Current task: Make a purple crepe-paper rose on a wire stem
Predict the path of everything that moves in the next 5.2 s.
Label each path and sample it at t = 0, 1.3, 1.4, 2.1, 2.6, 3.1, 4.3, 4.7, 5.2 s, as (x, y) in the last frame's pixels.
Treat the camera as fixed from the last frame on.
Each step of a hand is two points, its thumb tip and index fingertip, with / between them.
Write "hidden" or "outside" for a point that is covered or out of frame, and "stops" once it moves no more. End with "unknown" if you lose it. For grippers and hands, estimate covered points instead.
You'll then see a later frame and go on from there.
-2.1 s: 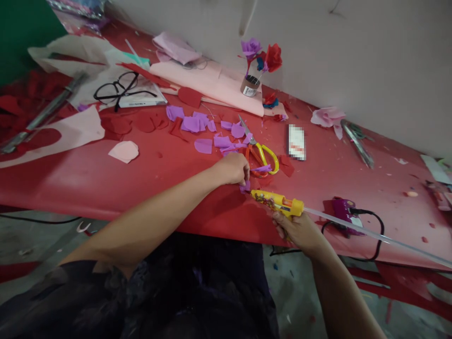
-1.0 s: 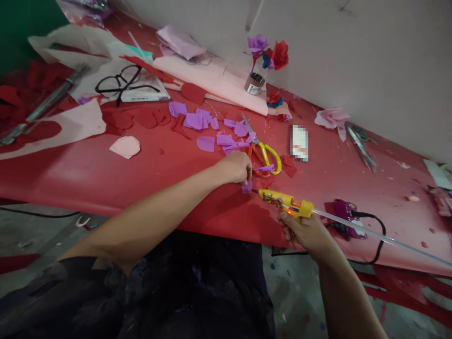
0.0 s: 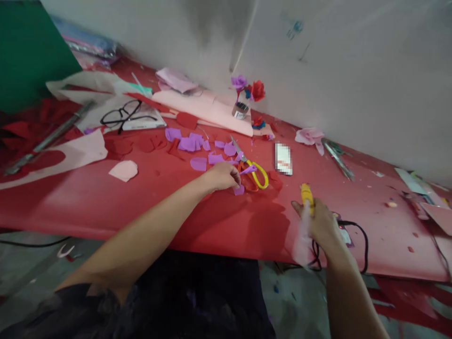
yellow hot glue gun: (307, 198) (297, 196) stops
purple paper rosebud on wire stem: (249, 169) (247, 144) (247, 145) (252, 153) (256, 156) stops
purple crepe-paper petal: (239, 189) (263, 155) (263, 153) (261, 155) (260, 157) (260, 157) (258, 153) stops
left hand: (237, 188)/(240, 187) (245, 148)/(239, 154) (248, 150)/(240, 156) (252, 160)/(243, 159) (253, 162)/(248, 164) (253, 163)/(248, 164) (255, 156)/(249, 161) stops
right hand: (297, 203)/(300, 205) (270, 152)/(265, 151) (272, 151)/(267, 150) (269, 155)/(264, 153) (266, 156)/(263, 153) (266, 156)/(264, 153) (259, 159)/(255, 153) (257, 160)/(254, 155) (256, 161)/(254, 157)

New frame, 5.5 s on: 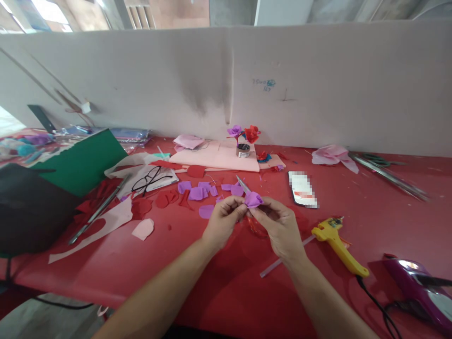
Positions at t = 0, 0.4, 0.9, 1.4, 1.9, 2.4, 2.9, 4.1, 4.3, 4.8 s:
purple paper rosebud on wire stem: (253, 200) (256, 200) (257, 201) (259, 202) (260, 202) (258, 203) (257, 202) (251, 206) (252, 207) (253, 209)
left hand: (249, 206)/(249, 209) (251, 207)/(250, 210) (251, 207)/(250, 209) (254, 208)/(251, 211) (252, 205)/(251, 209) (253, 208)/(253, 215) (250, 206)/(250, 215) (247, 216)/(244, 214) (251, 215)/(247, 212) (250, 211)/(247, 211)
right hand: (252, 209)/(251, 204) (251, 209)/(251, 205) (251, 210)/(252, 206) (254, 209)/(254, 208) (260, 205)/(260, 202) (258, 206)/(258, 203) (257, 209)/(257, 200) (249, 217)/(245, 212) (251, 215)/(248, 213) (249, 214)/(250, 210)

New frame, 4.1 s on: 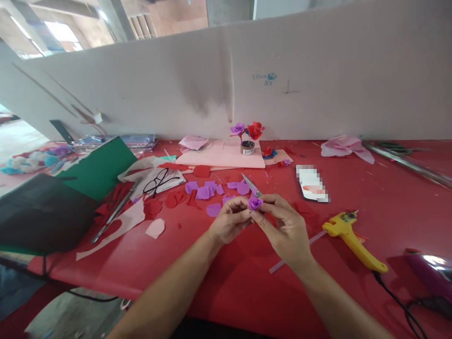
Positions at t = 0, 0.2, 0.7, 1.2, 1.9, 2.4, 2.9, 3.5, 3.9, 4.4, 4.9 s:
purple paper rosebud on wire stem: (256, 202) (257, 204) (258, 205) (264, 198) (264, 203) (261, 197) (264, 194) (256, 197) (256, 204) (258, 208) (260, 199)
left hand: (252, 213)/(249, 211) (256, 212)/(253, 209) (255, 208)/(252, 207) (258, 208)/(256, 207) (260, 209)/(255, 208) (258, 207)/(254, 205) (260, 207)/(258, 207) (260, 213)/(253, 208) (260, 214)/(255, 209) (261, 215)/(257, 210) (257, 207)/(254, 199)
right hand: (254, 213)/(249, 209) (256, 211)/(253, 209) (254, 210)/(255, 206) (256, 206)/(256, 204) (255, 208)/(257, 205) (253, 209)/(255, 195) (257, 204)/(260, 202) (256, 206)/(255, 205) (261, 209)/(254, 207) (258, 212)/(254, 207) (259, 203)/(260, 207)

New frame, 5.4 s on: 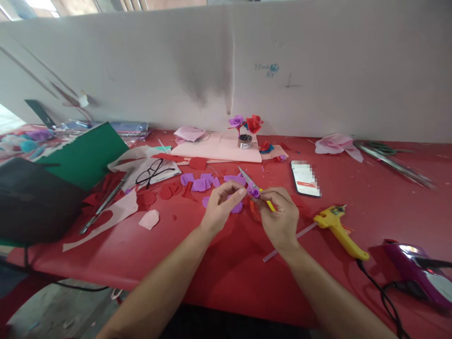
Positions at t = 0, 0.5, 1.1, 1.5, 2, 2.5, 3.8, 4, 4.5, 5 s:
purple paper rosebud on wire stem: (254, 192) (253, 194) (250, 195) (250, 195) (250, 198) (249, 197) (248, 195) (248, 195) (248, 194) (255, 203)
left hand: (244, 190)/(246, 196) (248, 195)/(251, 188) (256, 200)/(257, 194) (257, 203)/(257, 192) (256, 201)/(256, 195) (252, 200)/(255, 195) (252, 197)/(254, 195) (252, 197)/(253, 196) (252, 198)/(253, 196) (253, 201)/(255, 199)
right hand: (257, 196)/(258, 201) (255, 197)/(255, 199) (253, 200)/(250, 196) (253, 200)/(248, 197) (254, 200)/(249, 200) (253, 200)/(248, 199) (253, 200)/(248, 205) (253, 201)/(248, 206) (253, 200)/(248, 207) (253, 200)/(247, 199)

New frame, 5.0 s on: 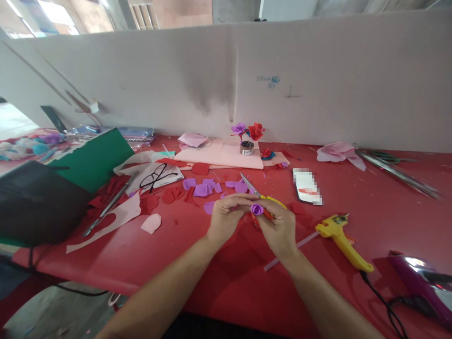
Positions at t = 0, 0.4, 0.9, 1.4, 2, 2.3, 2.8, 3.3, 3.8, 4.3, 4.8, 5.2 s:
purple paper rosebud on wire stem: (256, 209) (246, 199) (258, 202) (260, 205) (260, 203) (262, 196) (263, 203) (256, 190) (263, 194) (264, 196) (255, 190) (260, 199)
left hand: (254, 207)/(256, 205) (252, 202)/(255, 203) (255, 203)/(259, 208) (256, 210)/(255, 208) (256, 210)/(255, 209) (260, 206)/(259, 216) (262, 208)/(260, 216) (258, 203)/(258, 207) (262, 206)/(260, 215) (262, 206)/(258, 218) (259, 205)/(255, 212) (260, 206)/(264, 205)
right hand: (254, 206)/(249, 205) (254, 207)/(252, 205) (254, 208)/(252, 200) (252, 209)/(251, 202) (252, 210)/(252, 202) (254, 206)/(255, 198) (255, 208)/(256, 204) (254, 202)/(251, 195) (257, 204)/(257, 199) (258, 204)/(259, 204) (252, 206)/(253, 196) (253, 207)/(253, 200)

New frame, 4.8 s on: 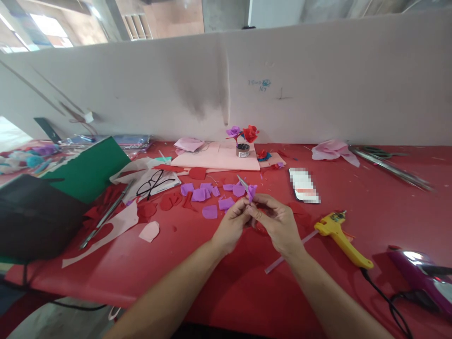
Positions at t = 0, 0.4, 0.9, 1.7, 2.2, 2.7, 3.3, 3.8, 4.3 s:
purple paper rosebud on wire stem: (251, 192) (256, 201) (247, 190) (236, 182) (172, 171) (187, 174) (207, 178) (199, 174) (194, 173)
purple crepe-paper petal: hidden hidden hidden hidden hidden hidden (216, 198) (211, 192) (205, 191)
left hand: (256, 208)/(253, 214) (257, 209)/(262, 208) (251, 204)/(249, 209) (243, 197)/(242, 200) (182, 178)/(183, 179) unknown
right hand: (249, 209)/(250, 199) (250, 210)/(250, 203) (250, 205)/(252, 194) (269, 198)/(268, 198) (220, 205)/(217, 205) (214, 191)/(213, 193) (218, 197)/(222, 196) (235, 193)/(235, 191) (223, 198)/(223, 200)

